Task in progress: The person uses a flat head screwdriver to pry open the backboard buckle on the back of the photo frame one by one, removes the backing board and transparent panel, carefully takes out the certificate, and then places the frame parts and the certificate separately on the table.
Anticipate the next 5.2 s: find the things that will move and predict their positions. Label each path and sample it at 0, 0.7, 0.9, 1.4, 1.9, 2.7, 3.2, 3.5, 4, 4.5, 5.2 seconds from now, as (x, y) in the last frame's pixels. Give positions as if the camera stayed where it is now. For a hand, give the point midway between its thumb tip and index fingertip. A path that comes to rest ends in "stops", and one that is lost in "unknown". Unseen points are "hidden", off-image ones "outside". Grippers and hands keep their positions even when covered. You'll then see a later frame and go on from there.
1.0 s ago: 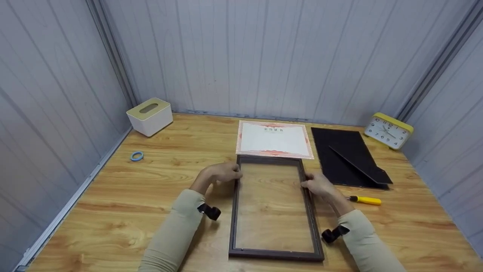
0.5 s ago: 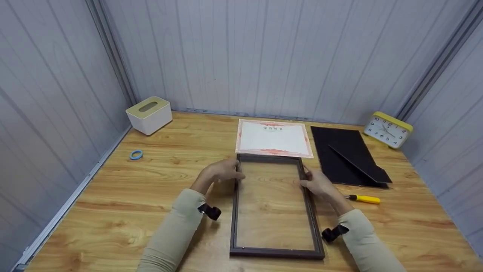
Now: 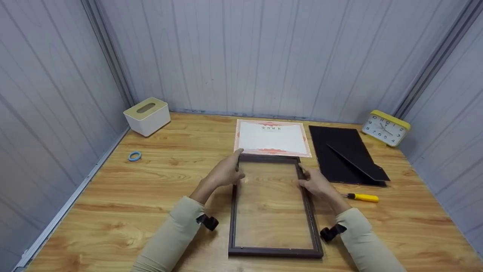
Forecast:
transparent panel: (272, 203) (272, 202) (271, 200) (270, 193) (244, 170) (199, 133) (199, 147) (201, 152) stops
left hand: (242, 164) (246, 174) (248, 175) (246, 175) (222, 151) (172, 131) (175, 140) (182, 147) (190, 146) (199, 148) (199, 147)

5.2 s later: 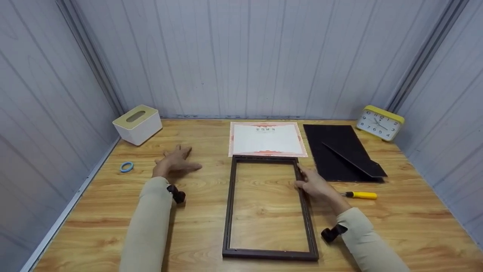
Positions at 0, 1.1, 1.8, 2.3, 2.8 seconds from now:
left hand: (193, 153) (235, 185) stops

